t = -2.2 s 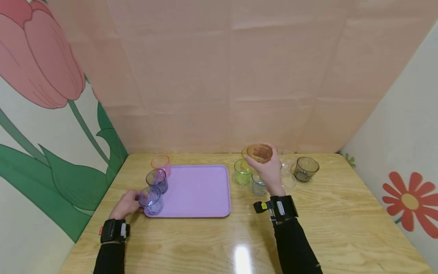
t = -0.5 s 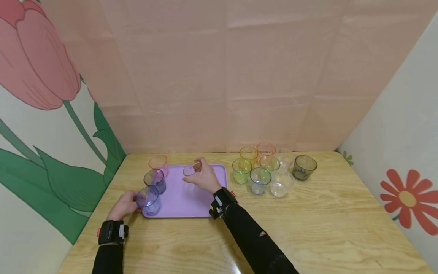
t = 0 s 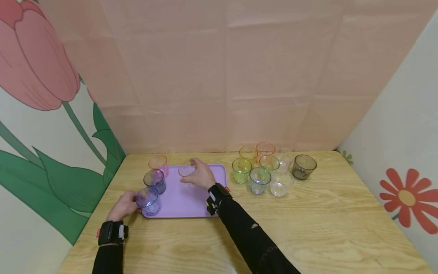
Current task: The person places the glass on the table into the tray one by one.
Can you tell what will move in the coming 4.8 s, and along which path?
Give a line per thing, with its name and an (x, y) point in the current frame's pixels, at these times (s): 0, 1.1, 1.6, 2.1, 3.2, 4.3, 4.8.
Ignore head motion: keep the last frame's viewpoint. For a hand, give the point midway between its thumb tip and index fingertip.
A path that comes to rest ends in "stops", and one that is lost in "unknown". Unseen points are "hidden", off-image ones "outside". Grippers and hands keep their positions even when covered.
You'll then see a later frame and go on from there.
amber glass: (188, 170) (181, 169) (178, 168) stops
right hand: (197, 169) (192, 168) (192, 166) (194, 165) (202, 168) (207, 168) (224, 166)

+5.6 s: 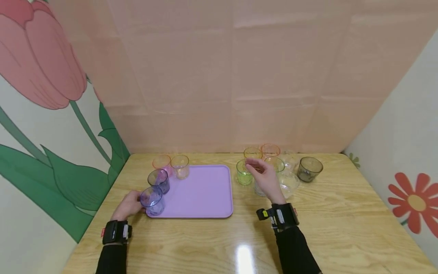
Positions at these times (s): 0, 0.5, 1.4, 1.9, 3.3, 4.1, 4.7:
clear glass: (288, 185) (288, 185) (285, 186) (288, 183) (286, 168) (259, 170) (234, 172)
right hand: (258, 163) (290, 162) (297, 179) (300, 178) (290, 162) (263, 164) (239, 169)

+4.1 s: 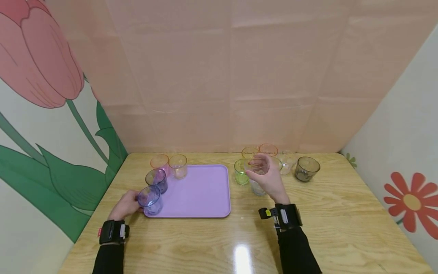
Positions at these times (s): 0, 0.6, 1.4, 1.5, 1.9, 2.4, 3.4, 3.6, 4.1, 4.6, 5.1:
clear glass: (257, 170) (232, 172) (204, 174) (201, 174) (192, 177) (183, 180) (177, 182) stops
right hand: (261, 164) (238, 169) (211, 171) (208, 172) (200, 176) (191, 179) (188, 182) (187, 182) (190, 185) (200, 181) (209, 178)

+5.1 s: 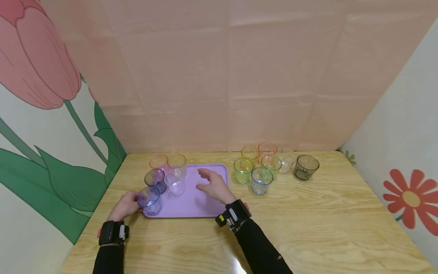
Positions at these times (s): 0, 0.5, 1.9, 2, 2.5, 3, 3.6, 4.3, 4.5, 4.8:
gray-blue glass: (261, 180) (261, 180) (261, 180) (261, 180) (261, 181) (260, 183) (261, 176) (252, 171) (243, 173) (231, 175)
right hand: (209, 178) (226, 169) (272, 172) (272, 172) (273, 176) (271, 179) (271, 173) (256, 166) (249, 167) (235, 171)

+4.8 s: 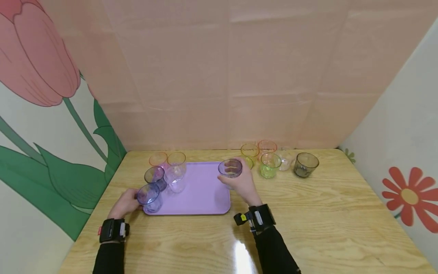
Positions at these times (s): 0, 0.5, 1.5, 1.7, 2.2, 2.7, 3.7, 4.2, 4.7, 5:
gray-blue glass: (231, 173) (207, 181) (182, 193) (180, 195) (176, 199) (173, 198) stops
right hand: (235, 168) (212, 179) (190, 193) (187, 195) (184, 199) (182, 200) (203, 191) (235, 165) (280, 155) (283, 156)

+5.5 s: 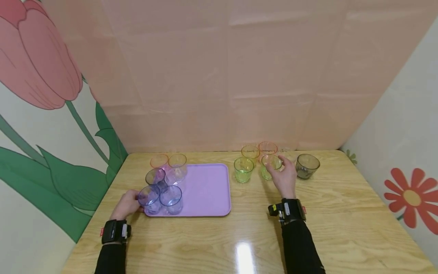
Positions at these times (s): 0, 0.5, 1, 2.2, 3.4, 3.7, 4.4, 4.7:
green glass: (270, 167) (268, 167) (268, 167) (273, 162) (240, 164) (230, 164) (210, 167) (205, 168)

